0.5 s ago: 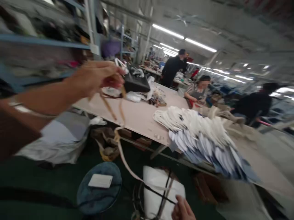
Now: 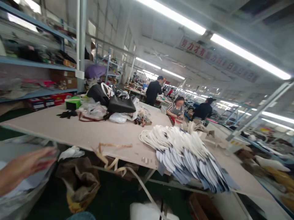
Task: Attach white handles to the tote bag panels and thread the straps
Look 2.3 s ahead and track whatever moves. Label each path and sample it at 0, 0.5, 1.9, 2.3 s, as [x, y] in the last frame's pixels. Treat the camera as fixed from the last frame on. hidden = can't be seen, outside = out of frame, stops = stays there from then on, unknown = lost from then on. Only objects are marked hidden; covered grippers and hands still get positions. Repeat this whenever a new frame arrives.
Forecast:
long beige strap: [119, 216] outside [220, 212] hidden

